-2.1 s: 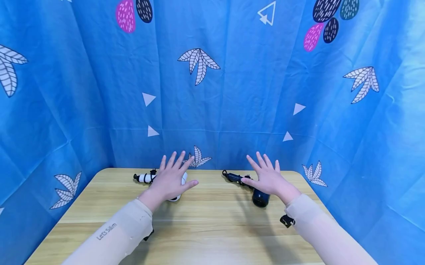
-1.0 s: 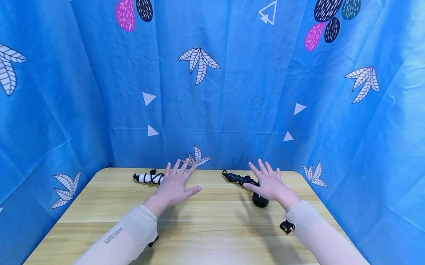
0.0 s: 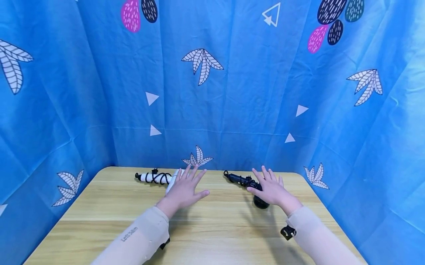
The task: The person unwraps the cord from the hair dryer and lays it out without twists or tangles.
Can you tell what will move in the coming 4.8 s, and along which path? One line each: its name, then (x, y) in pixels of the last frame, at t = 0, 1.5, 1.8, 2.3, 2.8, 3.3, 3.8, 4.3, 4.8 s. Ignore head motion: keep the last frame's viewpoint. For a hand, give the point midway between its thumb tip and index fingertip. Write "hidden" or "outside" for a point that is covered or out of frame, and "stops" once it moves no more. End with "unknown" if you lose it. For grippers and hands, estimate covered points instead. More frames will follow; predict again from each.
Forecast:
left hand: (205, 180) (217, 187) (219, 188) (222, 187) (225, 188) (228, 188) (233, 190) (236, 191) unknown

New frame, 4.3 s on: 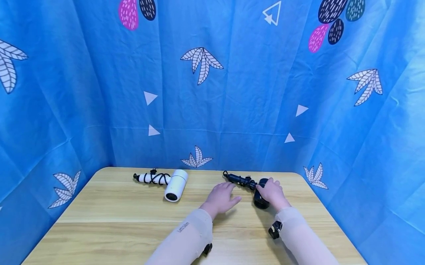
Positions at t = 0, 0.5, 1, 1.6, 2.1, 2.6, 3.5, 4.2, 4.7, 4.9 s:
black hair dryer with cord: (254, 186) (254, 186) (254, 186) (253, 188) (252, 190) (251, 190) (248, 195) stops
right hand: (263, 183) (263, 186) (261, 186) (261, 187) (259, 188) (258, 188) (255, 187) (254, 192) stops

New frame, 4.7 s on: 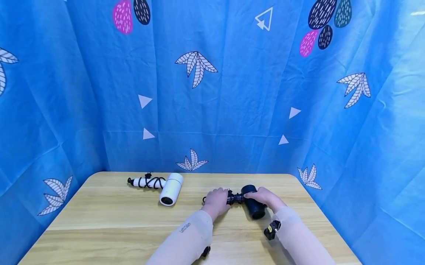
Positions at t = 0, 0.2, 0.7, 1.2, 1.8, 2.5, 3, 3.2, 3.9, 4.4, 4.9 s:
black hair dryer with cord: (242, 198) (242, 199) (240, 200) (238, 198) (236, 195) (236, 194) (235, 193) (234, 193) (232, 192) stops
left hand: (226, 201) (225, 202) (224, 203) (221, 203) (219, 202) (217, 200) (216, 200) (216, 200) (213, 197) (211, 195) (210, 195)
right hand: (249, 197) (248, 197) (246, 201) (244, 198) (243, 197) (241, 195) (241, 194) (241, 194) (238, 192) stops

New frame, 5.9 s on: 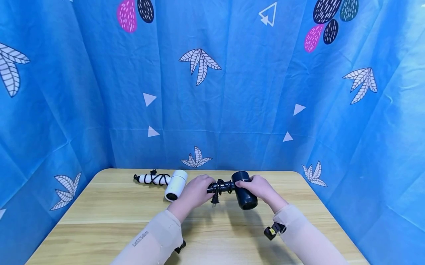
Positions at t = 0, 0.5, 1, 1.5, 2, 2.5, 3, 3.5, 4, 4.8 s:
left hand: (212, 189) (212, 189) (215, 186) (216, 187) (215, 187) (215, 188) (212, 188) (213, 185) (211, 182) (200, 181)

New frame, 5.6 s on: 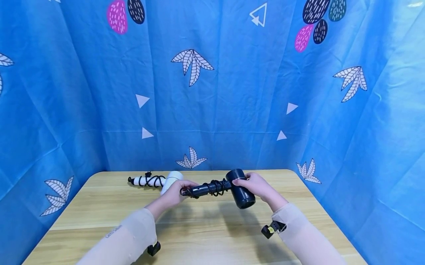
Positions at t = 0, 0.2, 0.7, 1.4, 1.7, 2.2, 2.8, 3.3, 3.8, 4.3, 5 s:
left hand: (192, 193) (195, 198) (200, 201) (201, 203) (201, 200) (200, 188) (198, 178) (199, 169) (194, 166) (191, 171) (192, 185)

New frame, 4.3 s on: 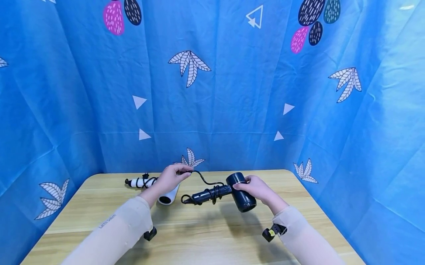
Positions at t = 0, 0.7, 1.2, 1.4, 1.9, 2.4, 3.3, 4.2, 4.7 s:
left hand: (189, 172) (190, 186) (190, 198) (192, 203) (196, 208) (195, 212) (196, 213) (195, 198) (196, 184)

